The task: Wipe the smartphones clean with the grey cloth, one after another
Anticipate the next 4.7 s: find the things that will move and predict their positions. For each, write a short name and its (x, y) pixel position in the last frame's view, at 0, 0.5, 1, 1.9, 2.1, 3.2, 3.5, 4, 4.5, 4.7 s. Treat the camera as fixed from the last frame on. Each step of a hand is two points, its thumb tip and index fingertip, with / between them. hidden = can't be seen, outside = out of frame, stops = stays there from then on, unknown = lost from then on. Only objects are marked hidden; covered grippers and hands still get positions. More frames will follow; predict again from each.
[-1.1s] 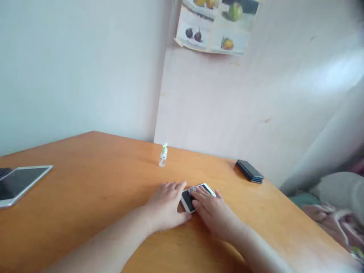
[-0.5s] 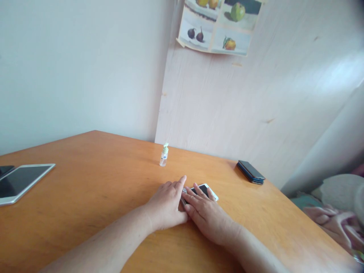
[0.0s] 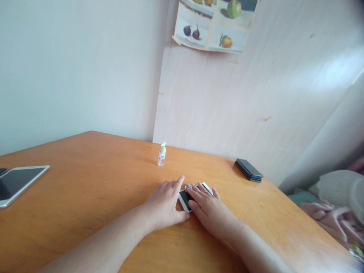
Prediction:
small grey cloth: (189, 187) (187, 186) (196, 185) (208, 188) (195, 192) (199, 199) (206, 189) (201, 186) (194, 185) (207, 183)
right hand: (192, 202)/(186, 188) (190, 201)/(185, 187) (196, 197)/(193, 186) (203, 198)/(203, 188) (194, 210)/(191, 196) (200, 214)/(196, 210) (207, 199)/(202, 192) (201, 198)/(196, 188) (197, 197)/(192, 186) (205, 192)/(203, 184)

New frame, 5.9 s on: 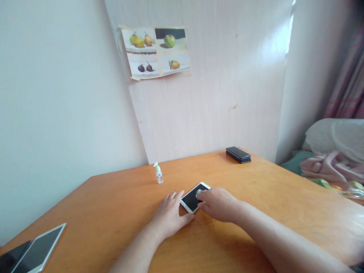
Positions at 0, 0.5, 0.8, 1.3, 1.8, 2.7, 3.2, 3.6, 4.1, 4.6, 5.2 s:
small grey cloth: (199, 194) (205, 189) (200, 196) (203, 185) (205, 174) (188, 195) (192, 188) (205, 175) (203, 176) (194, 183) (195, 184)
left hand: (193, 215)/(185, 193) (190, 215)/(188, 199) (189, 214)/(188, 202) (186, 197)/(185, 204) (189, 202)/(186, 208) (190, 201)/(190, 207) (189, 202)/(188, 209) stops
right hand: (201, 204)/(203, 204) (205, 192)/(206, 195) (200, 198)/(201, 197) (205, 177)/(206, 182) (205, 173)/(205, 176) (191, 193)/(187, 193) (194, 188)/(190, 188) (205, 173)/(202, 176) (204, 175)/(200, 174) (197, 183)/(193, 181) (198, 183)/(194, 182)

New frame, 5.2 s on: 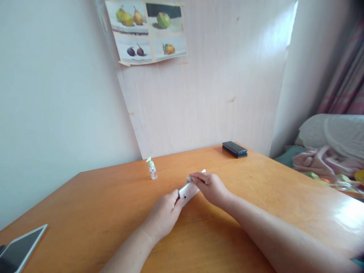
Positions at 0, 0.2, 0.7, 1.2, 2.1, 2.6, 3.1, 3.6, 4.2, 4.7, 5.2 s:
small grey cloth: (189, 180) (201, 170) (202, 180) (183, 184) (194, 173) (194, 174) (195, 176) (195, 177) (178, 182) (193, 169) (198, 171)
left hand: (183, 199)/(181, 206) (183, 199)/(178, 207) (182, 195)/(180, 203) (186, 195)/(188, 198) (184, 194)/(186, 198) (183, 193)/(186, 194) (181, 191)/(185, 195) (180, 191)/(184, 193) (186, 197)/(188, 197) (184, 199)/(181, 205) (182, 198)/(179, 205)
right hand: (193, 179)/(188, 178) (205, 168)/(200, 169) (205, 179)/(206, 184) (188, 189)/(183, 191) (190, 187)/(190, 175) (190, 188)/(189, 176) (190, 188)/(191, 177) (192, 188)/(191, 177) (183, 202)/(175, 185) (194, 180)/(190, 171) (201, 177)/(197, 171)

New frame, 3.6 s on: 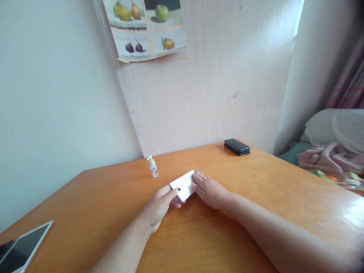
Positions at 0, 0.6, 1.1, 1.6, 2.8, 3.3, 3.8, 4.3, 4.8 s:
white smartphone: (185, 186) (190, 183) (190, 188) (189, 186) (187, 189) (188, 189) (191, 185) stops
small grey cloth: (196, 174) (178, 180) (194, 166) (199, 169) (197, 182) (197, 182) (208, 165) (204, 168) (204, 171)
left hand: (181, 189)/(184, 191) (186, 195)/(189, 194) (185, 197)/(182, 203) (183, 196)/(180, 202) (179, 189)/(178, 183) (185, 200)/(182, 182) (182, 193)/(184, 186) (185, 196)/(183, 205) (185, 197)/(182, 205)
right hand: (193, 185)/(192, 175) (184, 200)/(176, 183) (195, 178)/(191, 169) (203, 175)/(199, 169) (203, 182)/(198, 182) (199, 185)/(196, 183) (208, 164)/(206, 160) (206, 167)/(204, 166) (205, 169)/(203, 169)

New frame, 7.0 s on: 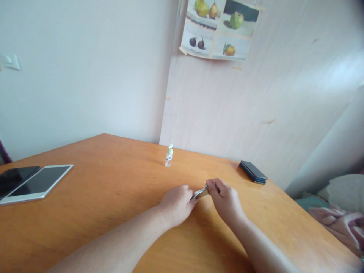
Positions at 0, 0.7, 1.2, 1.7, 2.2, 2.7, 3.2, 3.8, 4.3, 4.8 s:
small grey cloth: (208, 188) (199, 192) (206, 187) (214, 184) (207, 188) (206, 189) (197, 190) (188, 190) (192, 187) (198, 185)
left hand: (195, 199)/(191, 206) (194, 199)/(191, 206) (195, 200)/(191, 207) (191, 198)/(190, 188) (190, 199)/(185, 194) (196, 206)/(186, 188) (192, 209)/(187, 181) (192, 207)/(189, 177) (193, 208)/(188, 176) (194, 210)/(188, 178)
right hand: (210, 184)/(207, 188) (203, 189)/(199, 192) (209, 185)/(205, 185) (217, 181)/(213, 180) (210, 188)/(205, 187) (211, 188)/(208, 187) (200, 198)/(193, 193) (190, 207)/(182, 195) (193, 201)/(187, 190) (198, 197)/(194, 188)

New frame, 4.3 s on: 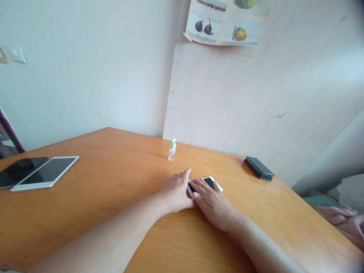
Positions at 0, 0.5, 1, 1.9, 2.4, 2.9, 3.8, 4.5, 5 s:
small grey cloth: (195, 181) (200, 179) (204, 180) (213, 185) (206, 188) (204, 189) (190, 188) (206, 178) (195, 179)
left hand: (195, 201)/(191, 170) (196, 203)/(191, 172) (197, 204)/(191, 173) (198, 206)/(192, 176) (198, 206)/(193, 180) (196, 204)/(192, 179) (196, 203)/(192, 178) (194, 203)/(192, 176) (193, 202)/(190, 171)
right hand: (196, 195)/(189, 184) (200, 191)/(197, 182) (203, 192)/(199, 185) (208, 196)/(205, 192) (205, 199)/(203, 193) (205, 201)/(200, 193) (195, 204)/(188, 192) (205, 188)/(200, 181) (199, 186)/(193, 180)

